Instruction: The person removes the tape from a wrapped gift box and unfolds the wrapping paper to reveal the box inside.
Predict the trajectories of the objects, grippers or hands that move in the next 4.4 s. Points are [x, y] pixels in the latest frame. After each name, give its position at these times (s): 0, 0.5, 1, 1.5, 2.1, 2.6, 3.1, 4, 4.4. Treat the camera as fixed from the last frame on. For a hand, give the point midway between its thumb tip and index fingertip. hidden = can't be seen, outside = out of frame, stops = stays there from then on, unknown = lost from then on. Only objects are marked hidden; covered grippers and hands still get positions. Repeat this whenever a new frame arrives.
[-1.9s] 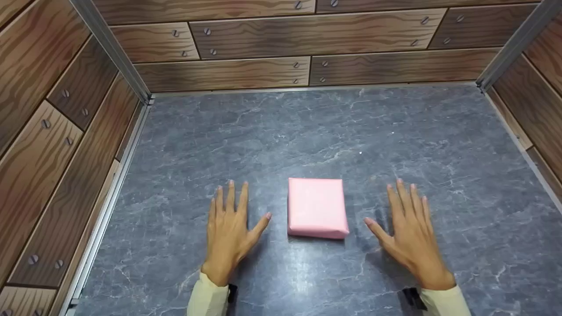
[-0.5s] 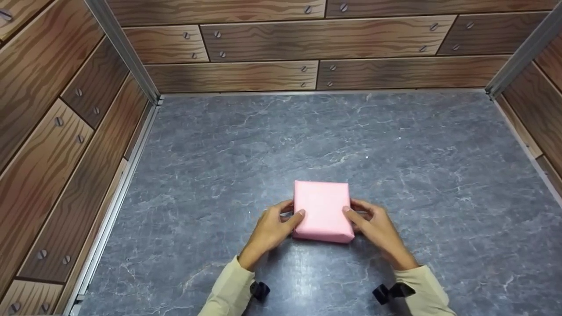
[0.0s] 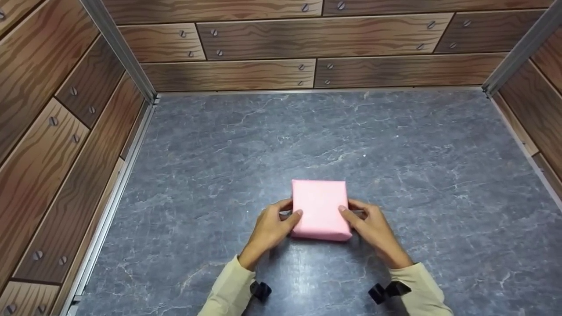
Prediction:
pink wrapped gift box: [321, 210] [321, 197] [322, 188] [321, 183] [323, 190] [319, 193] stops
left hand: [307, 207] [306, 197] [303, 187] [297, 184] [300, 186] [302, 188] [304, 199] [306, 205] [308, 200]
right hand: [348, 205] [352, 196] [359, 187] [362, 185] [361, 185] [352, 192] [347, 200] [346, 205] [352, 198]

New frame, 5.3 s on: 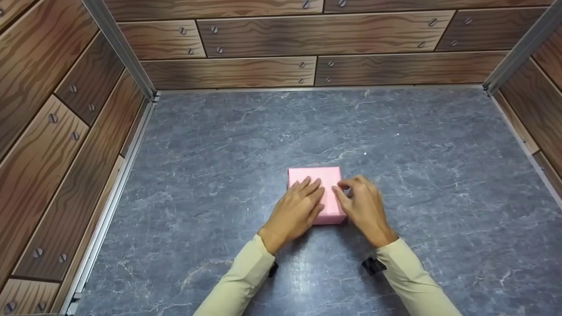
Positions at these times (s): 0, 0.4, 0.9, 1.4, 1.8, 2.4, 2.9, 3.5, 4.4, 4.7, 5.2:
right hand: [343, 190] [344, 189] [345, 189] [347, 190] [349, 189] [354, 189] [359, 191] [356, 188] [360, 191] [364, 191] [366, 190]

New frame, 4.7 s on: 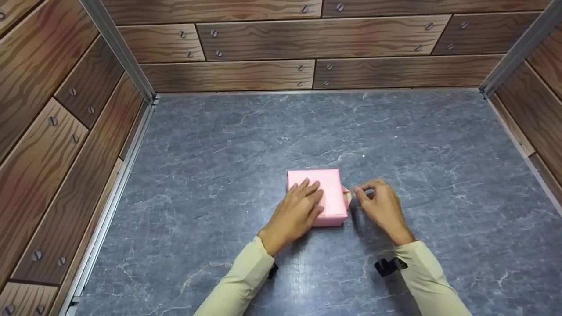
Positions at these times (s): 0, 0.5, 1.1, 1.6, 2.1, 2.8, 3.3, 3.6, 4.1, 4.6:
right hand: [363, 193] [365, 192] [343, 208] [343, 211] [344, 203] [341, 201] stops

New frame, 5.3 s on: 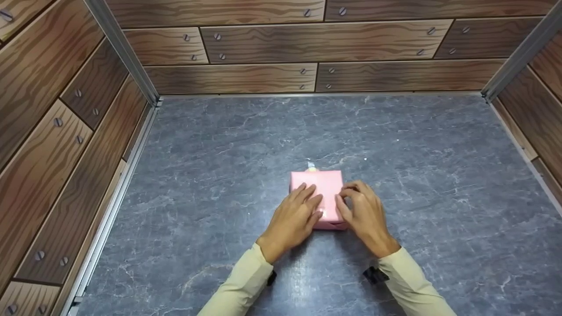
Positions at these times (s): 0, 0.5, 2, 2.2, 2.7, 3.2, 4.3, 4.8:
right hand: [344, 200] [351, 198] [370, 201] [369, 202] [367, 202] [354, 203] [341, 214] [343, 211]

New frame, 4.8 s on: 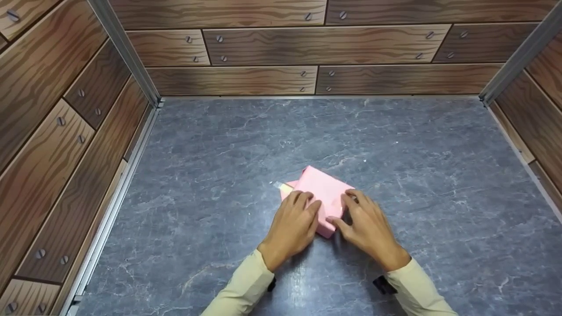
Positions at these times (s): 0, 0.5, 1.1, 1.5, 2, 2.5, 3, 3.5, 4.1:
right hand: [342, 211] [345, 209] [346, 205] [347, 202] [341, 199] [345, 198] [352, 196] [361, 197] [366, 198]

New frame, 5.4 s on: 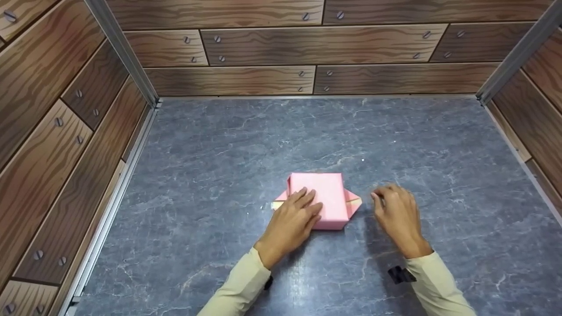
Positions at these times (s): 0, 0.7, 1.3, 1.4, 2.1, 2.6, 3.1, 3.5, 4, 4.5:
left hand: [327, 213] [300, 217] [300, 222] [300, 222] [297, 220] [297, 225] [299, 224] [299, 223] [296, 217] [292, 218]
right hand: [378, 198] [359, 211] [353, 217] [353, 217] [354, 218] [359, 224] [358, 226] [353, 225] [354, 216] [357, 218]

